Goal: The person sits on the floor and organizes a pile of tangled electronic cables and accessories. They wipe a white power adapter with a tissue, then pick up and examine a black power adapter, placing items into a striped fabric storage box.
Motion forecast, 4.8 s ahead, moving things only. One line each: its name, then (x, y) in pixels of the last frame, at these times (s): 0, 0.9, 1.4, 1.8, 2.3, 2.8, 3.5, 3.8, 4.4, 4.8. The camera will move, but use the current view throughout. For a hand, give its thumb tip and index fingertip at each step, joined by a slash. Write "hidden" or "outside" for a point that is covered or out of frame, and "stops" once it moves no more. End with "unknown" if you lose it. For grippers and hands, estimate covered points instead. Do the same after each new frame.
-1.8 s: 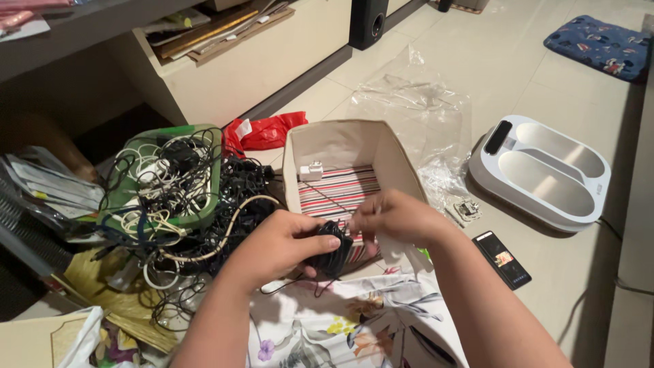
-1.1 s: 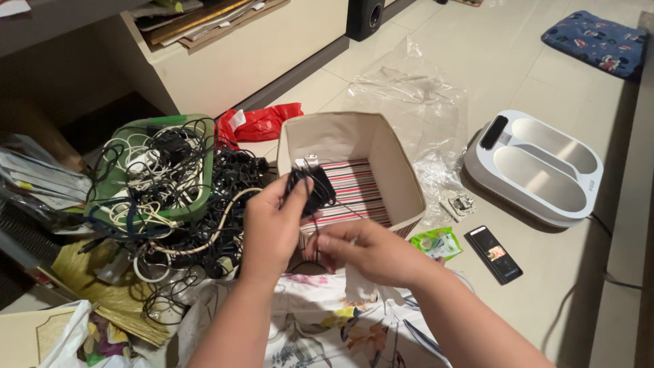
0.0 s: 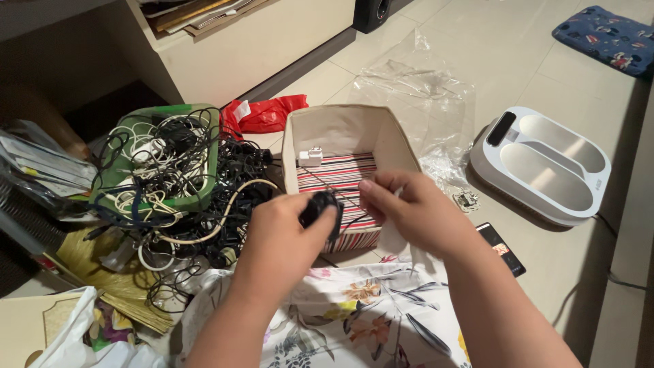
black power adapter with cable: (321, 212) (318, 263) (318, 211) (315, 188) (316, 275) (321, 255) (316, 272) (407, 279) (452, 326) (310, 333)
white tissue: (396, 240) (390, 238) (391, 252) (374, 280) hidden hidden (419, 195) (551, 227) (294, 237) (197, 240)
left hand: (332, 209)/(322, 204) (321, 253)/(324, 250) (328, 209)/(315, 190) (313, 181)/(311, 173) (322, 267)/(325, 272) (328, 259)/(321, 248) (334, 282)/(322, 241) (412, 309)/(409, 251) (449, 352)/(454, 306) (302, 356)/(308, 316)
right hand: (359, 191)/(365, 214) (349, 218)/(351, 226) (370, 181)/(366, 209) (334, 236)/(336, 253) (340, 224)/(350, 218) (328, 180)/(352, 183) (426, 160)/(433, 165) (593, 201)/(608, 174) (276, 223)/(268, 225) (117, 191)/(100, 193)

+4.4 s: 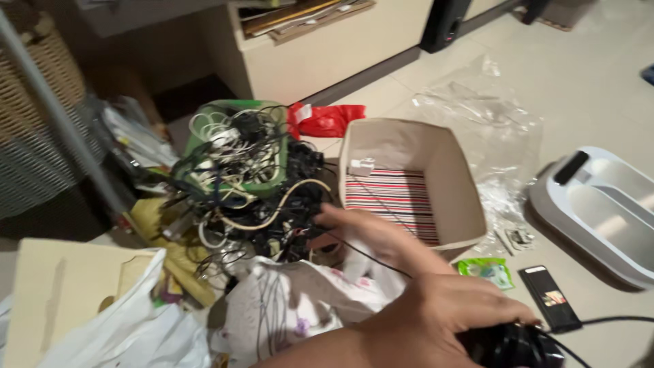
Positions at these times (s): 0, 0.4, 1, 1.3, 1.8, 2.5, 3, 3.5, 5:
black power adapter with cable: (508, 347) (368, 323) (229, 261) (218, 246) (317, 212) (375, 210) (410, 208) (405, 193) (390, 216)
white tissue: (361, 234) (266, 225) (139, 107) (148, 46) (417, 156) (474, 210) (457, 274) (433, 294) (444, 227)
left hand: (507, 367)/(517, 324) (363, 340)/(372, 305) (236, 270)/(257, 225) (227, 254)/(236, 208) (318, 216)/(319, 179) (369, 205)/(370, 199) (419, 219)/(429, 185) (410, 202)/(418, 166) (390, 229)/(391, 199)
right hand: (338, 221)/(325, 223) (212, 171)/(197, 171) outside/(85, 32) outside/(143, 23) (410, 76)/(399, 79) (470, 191)/(469, 185) (431, 216)/(417, 203) (413, 250)/(398, 227) (432, 180)/(434, 185)

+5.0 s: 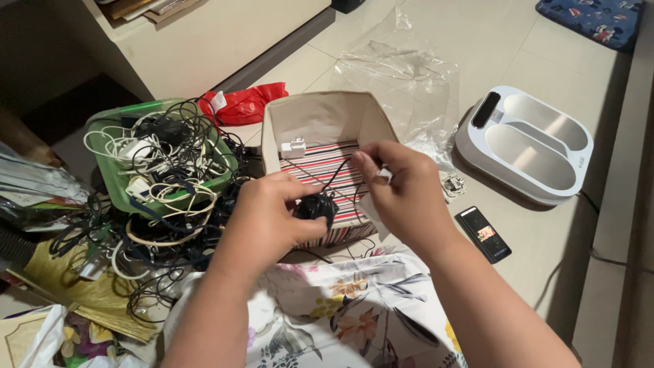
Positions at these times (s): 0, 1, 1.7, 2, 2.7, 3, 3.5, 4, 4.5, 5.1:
black power adapter with cable: (317, 210) (332, 207) (335, 212) (333, 219) (322, 168) (333, 218) (319, 198) (333, 192) (319, 208) (335, 246)
white tissue: (374, 211) (365, 168) (389, 242) (384, 245) (370, 254) (392, 242) (386, 250) (379, 260) (389, 257) (402, 254)
left hand: (321, 223)/(317, 188) (335, 201)/(330, 185) (328, 196)/(337, 183) (333, 213)/(339, 190) (312, 156)/(314, 151) (328, 197)/(341, 187) (324, 189)/(319, 176) (322, 176)/(333, 161) (323, 196)/(319, 189) (332, 225)/(349, 186)
right hand: (352, 162)/(356, 166) (343, 177)/(352, 169) (347, 227)/(345, 224) (355, 200)/(352, 190) (335, 224)/(331, 232) (352, 228)/(353, 229) (356, 174)/(369, 173) (343, 243)/(332, 240) (364, 181)/(368, 177) (358, 249)/(360, 241)

